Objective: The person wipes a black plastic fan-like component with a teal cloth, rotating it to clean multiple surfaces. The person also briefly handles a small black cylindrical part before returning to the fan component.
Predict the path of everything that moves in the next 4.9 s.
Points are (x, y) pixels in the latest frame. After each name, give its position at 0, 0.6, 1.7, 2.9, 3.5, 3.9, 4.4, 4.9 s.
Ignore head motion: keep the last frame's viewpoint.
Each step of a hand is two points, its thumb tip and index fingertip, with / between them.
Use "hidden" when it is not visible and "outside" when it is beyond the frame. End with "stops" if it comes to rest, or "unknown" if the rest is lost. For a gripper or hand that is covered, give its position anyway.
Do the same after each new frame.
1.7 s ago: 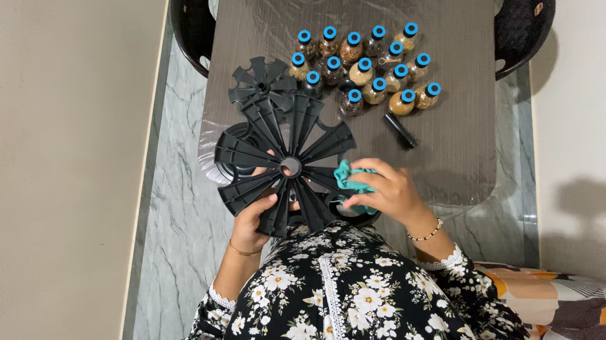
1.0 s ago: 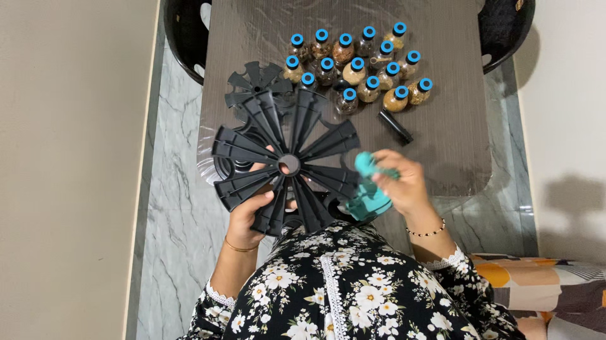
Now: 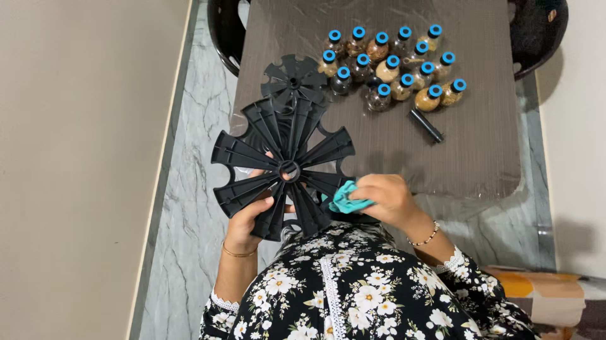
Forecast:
large black spoked plastic disc: (288, 170) (282, 176) (288, 171) (301, 176) (313, 178) (315, 181) (311, 182) (312, 186)
teal cloth: (347, 198) (355, 188) (332, 188) (352, 177) (350, 175) (343, 181) (367, 178) (383, 173)
left hand: (269, 202)/(270, 155) (262, 209)/(266, 161) (281, 203)/(283, 171) (293, 208)/(296, 176) (301, 208)/(312, 183) (303, 214)/(309, 188) (297, 215)/(299, 170) (290, 215)/(295, 169)
right hand: (352, 203)/(350, 193) (352, 193)/(353, 175) (328, 180)/(320, 167) (361, 163)/(352, 156) (358, 175)/(357, 172) (355, 173)/(347, 167) (380, 159)/(371, 153) (396, 144)/(393, 137)

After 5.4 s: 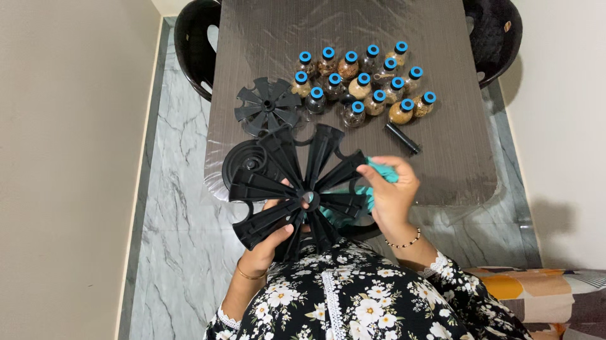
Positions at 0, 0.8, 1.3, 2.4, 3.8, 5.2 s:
large black spoked plastic disc: (306, 196) (304, 188) (307, 193) (302, 201) (307, 198) (321, 202)
teal cloth: (376, 179) (342, 182) (339, 212) (354, 197) (331, 182) (344, 165)
left hand: (291, 226)/(288, 184) (293, 221)/(303, 196) (296, 224)/(305, 200) (287, 230)/(289, 187) (290, 228)/(292, 188) (307, 231)/(312, 205)
right hand: (362, 167)/(373, 157) (356, 171)/(349, 166) (332, 174)/(331, 166) (351, 172)/(352, 166) (337, 198)/(332, 191) (347, 189)/(338, 179)

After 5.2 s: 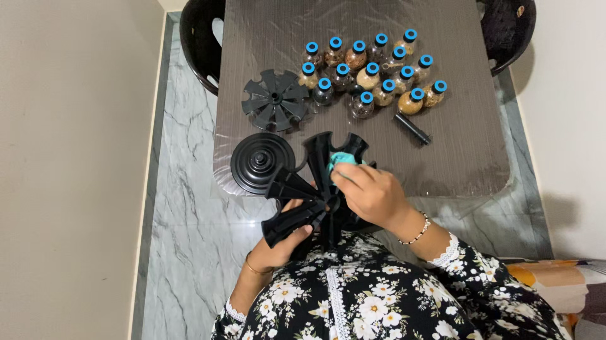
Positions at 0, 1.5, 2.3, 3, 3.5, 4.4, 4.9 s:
large black spoked plastic disc: (321, 198) (306, 193) (312, 197) (317, 195) (323, 193) (321, 190) (325, 196)
teal cloth: (342, 161) (328, 181) (343, 195) (341, 167) (364, 165) (351, 184) (354, 170)
left hand: (307, 229)/(312, 202) (298, 225)/(304, 203) (300, 227)/(303, 194) (303, 224)/(312, 202) (308, 221)/(318, 200) (309, 221)/(321, 200) (313, 228)/(323, 204)
right hand: (346, 184)/(336, 175) (328, 196)/(318, 189) (343, 180)/(330, 175) (337, 184)/(331, 172) (359, 145)/(364, 141) (343, 165)/(347, 160) (355, 160)/(356, 154)

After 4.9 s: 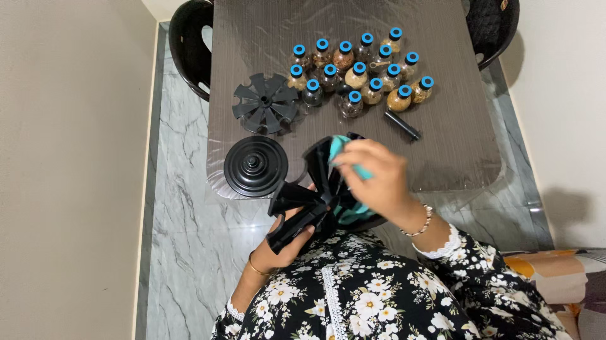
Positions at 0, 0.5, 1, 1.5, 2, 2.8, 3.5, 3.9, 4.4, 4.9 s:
large black spoked plastic disc: (320, 196) (315, 193) (317, 192) (319, 191) (310, 190) (313, 186) (306, 187) (308, 182) (299, 185) (310, 180)
teal cloth: (347, 170) (333, 179) (344, 178) (342, 191) (334, 194) (330, 181) (312, 173) (333, 205) (309, 181) (315, 206)
left hand: (310, 229)/(319, 205) (311, 225)/(316, 206) (308, 225)/(308, 197) (314, 222)/(319, 199) (308, 220)/(305, 188) (313, 219)/(314, 196) (308, 219)/(309, 194) (307, 214)/(302, 183) (300, 212)/(300, 188) (310, 218)/(304, 187)
right hand: (348, 160)/(348, 154) (328, 178)/(336, 165) (339, 172)/(341, 163) (331, 174)/(343, 164) (323, 179)/(339, 162) (323, 170)/(325, 163) (320, 190)/(317, 181) (335, 188)/(332, 181) (316, 195)/(314, 187) (312, 208)/(310, 201)

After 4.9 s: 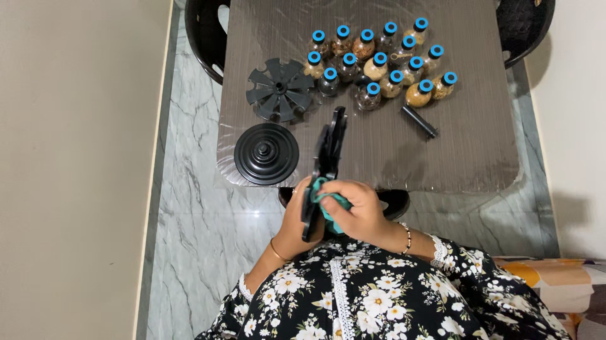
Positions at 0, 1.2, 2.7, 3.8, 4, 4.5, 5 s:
large black spoked plastic disc: (325, 172) (328, 164) (313, 169) (321, 167) stops
teal cloth: (329, 199) (334, 185) (318, 179) (338, 192) (339, 189) (339, 199) (340, 197)
left hand: (322, 211)/(319, 179) (326, 210)/(328, 186) (317, 201)/(314, 178) (327, 205)/(312, 165) (322, 206)/(312, 168) (322, 204)/(313, 166) (327, 207)/(318, 168)
right hand: (326, 201)/(324, 194) (323, 181)/(323, 176) (319, 188)/(319, 181) (324, 188)/(328, 183) (327, 180)/(334, 175) (328, 184)/(331, 179) (334, 185)/(337, 176)

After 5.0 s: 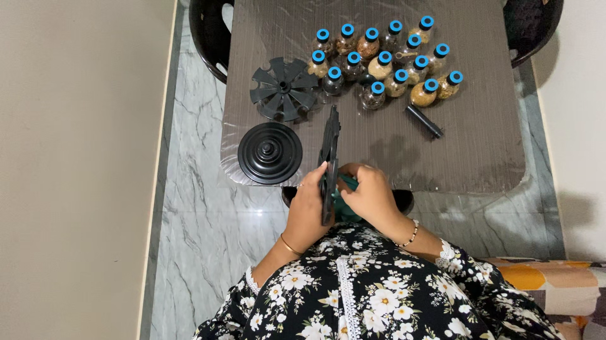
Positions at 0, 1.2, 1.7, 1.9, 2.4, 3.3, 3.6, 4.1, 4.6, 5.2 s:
teal cloth: (344, 194) (348, 181) (337, 195) (338, 192) (332, 181) (334, 182) (327, 195) (324, 180) (325, 179) (317, 186)
left hand: (330, 203)/(322, 164) (325, 194)/(313, 162) (329, 199)/(314, 162) (330, 197)/(313, 159) (331, 206)/(328, 185) (328, 210)/(329, 172) (330, 204)/(323, 178) (327, 199)/(323, 178) (326, 202)/(319, 171) (328, 199)/(306, 159)
right hand: (338, 182)/(341, 173) (342, 173)/(345, 165) (327, 190)/(326, 183) (334, 195)/(336, 187) (341, 180)/(319, 171) (340, 191)/(328, 187) (323, 207)/(315, 198) (332, 187)/(334, 180) (328, 187)/(327, 179) (319, 199)/(319, 192)

